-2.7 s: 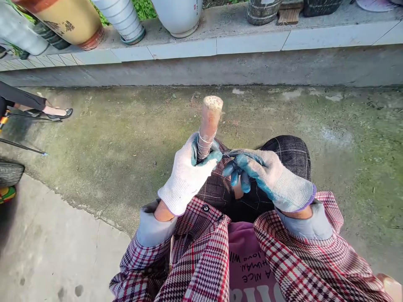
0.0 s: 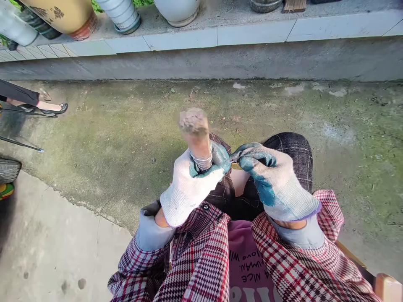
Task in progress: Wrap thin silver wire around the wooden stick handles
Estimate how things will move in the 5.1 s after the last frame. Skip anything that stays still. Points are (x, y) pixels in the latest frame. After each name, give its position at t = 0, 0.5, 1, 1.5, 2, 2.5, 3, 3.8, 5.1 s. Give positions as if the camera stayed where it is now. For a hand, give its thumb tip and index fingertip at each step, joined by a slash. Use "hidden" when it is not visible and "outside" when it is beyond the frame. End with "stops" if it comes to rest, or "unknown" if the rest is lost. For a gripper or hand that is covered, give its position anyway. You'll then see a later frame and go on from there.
wire-wrapped wooden stick: hidden (193, 138) (226, 148) (197, 152) (187, 144) hidden hidden (246, 194) (164, 150)
thin silver wire: (232, 161) (230, 165) (224, 165) (231, 172) (233, 172) (235, 176) (226, 173) (233, 168) (223, 167)
right hand: (238, 160)/(236, 163) (237, 160)/(234, 163) (231, 167)/(226, 160) (238, 165)/(236, 178) (234, 166)/(236, 175) (228, 173)/(235, 181) (234, 166)/(240, 173) (238, 156)/(229, 164) (227, 165)/(231, 171)

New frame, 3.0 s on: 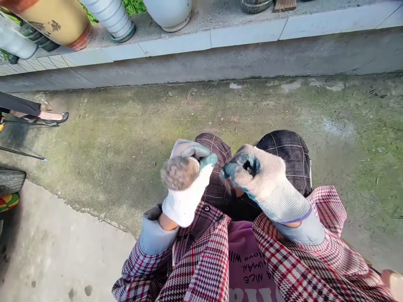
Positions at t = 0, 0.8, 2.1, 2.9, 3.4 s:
wire-wrapped wooden stick: hidden (243, 194) (158, 154) (160, 154) (157, 188)
right hand: (230, 167)/(236, 174) (232, 156)/(224, 165) (223, 166)/(227, 171) (229, 164)/(230, 165) (220, 170)/(223, 167)

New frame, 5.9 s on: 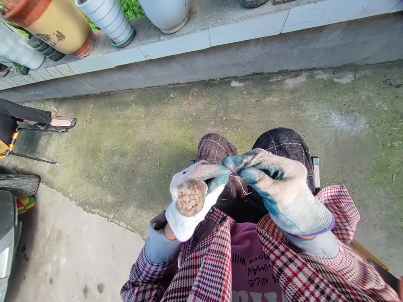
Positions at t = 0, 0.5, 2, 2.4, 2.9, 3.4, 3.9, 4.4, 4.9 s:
wire-wrapped wooden stick: (191, 196) (190, 171) (255, 187) (214, 155) (204, 159) (206, 165) (200, 166) (210, 164) (221, 168)
thin silver wire: (236, 176) (234, 171) hidden (235, 166) (240, 170) (233, 171) (232, 177) stops
left hand: (224, 174)/(226, 178) (226, 177)/(223, 170) (257, 192)/(255, 185) (229, 163)/(222, 161) (228, 171)/(225, 166) (226, 169)/(224, 167) (224, 180)/(220, 178) (228, 182)/(225, 179) (225, 179)/(225, 177)
right hand: (238, 172)/(239, 173) (241, 161)/(244, 166) unknown

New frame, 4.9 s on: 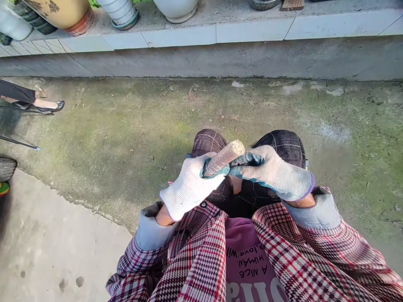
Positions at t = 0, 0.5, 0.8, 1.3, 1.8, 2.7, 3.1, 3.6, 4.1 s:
wire-wrapped wooden stick: (220, 160) (211, 154) (206, 154) (205, 159) (197, 162) (197, 154) (212, 157) (206, 160) (203, 161)
thin silver wire: (229, 172) (230, 162) (233, 163) (231, 170) (223, 170) (231, 170) (233, 168) (233, 171) (235, 164)
left hand: (224, 171)/(223, 170) (227, 165)/(223, 166) (227, 168)/(223, 165) (226, 173)/(216, 173) (215, 160)/(213, 158) (225, 174)/(221, 168) (230, 177)/(224, 172) (227, 177)/(224, 176) (222, 177)/(225, 170)
right hand: (230, 172)/(233, 174) (234, 166)/(232, 167) (235, 167)/(231, 165) (239, 178)/(235, 175) (239, 184)/(229, 183) (231, 175)/(231, 176) (237, 168)/(234, 169) (240, 172)/(236, 172) (244, 155)/(241, 161)

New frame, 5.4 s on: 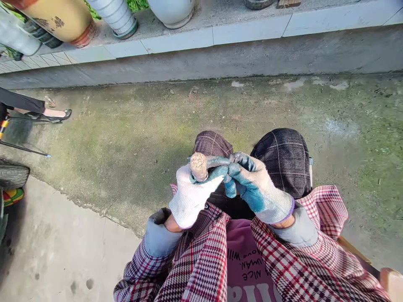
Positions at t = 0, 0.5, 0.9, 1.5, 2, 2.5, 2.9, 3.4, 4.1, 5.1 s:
wire-wrapped wooden stick: (199, 168) (213, 161) (218, 162) (229, 171) (223, 167) (240, 169) (246, 165) (244, 169) (243, 171) hidden
thin silver wire: (231, 162) (233, 174) (236, 175) (240, 177) (243, 178) (263, 182) (265, 180) (267, 181) (260, 172) (266, 171)
left hand: (226, 172)/(222, 166) (232, 172)/(222, 176) (237, 173)/(227, 176) (249, 166)/(244, 171) (248, 166)/(250, 165) (265, 170)/(259, 171) (260, 180)/(257, 176) (267, 180)/(258, 180) (264, 180)/(259, 176) unknown
right hand: (228, 164)/(229, 171) (236, 175)/(230, 164) (245, 171)/(240, 172) unknown

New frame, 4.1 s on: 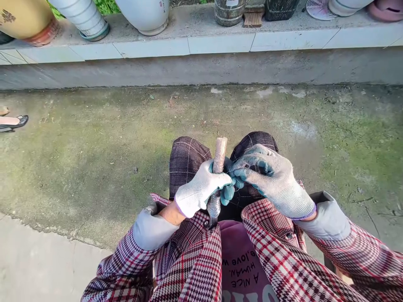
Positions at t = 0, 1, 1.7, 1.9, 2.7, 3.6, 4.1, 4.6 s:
wire-wrapped wooden stick: (217, 174) hidden (226, 183) (225, 190) (215, 168) (210, 179) (219, 186) (212, 177)
thin silver wire: (232, 174) (236, 173) (237, 171) (236, 173) (232, 168) (239, 182) (232, 178) (226, 197)
right hand: (237, 170)/(237, 173) (239, 170)/(238, 173) (247, 163)/(243, 182) (244, 168)/(245, 182) (242, 159)/(239, 175) (238, 176)/(247, 192) (235, 189)/(236, 188) (240, 182)/(236, 182)

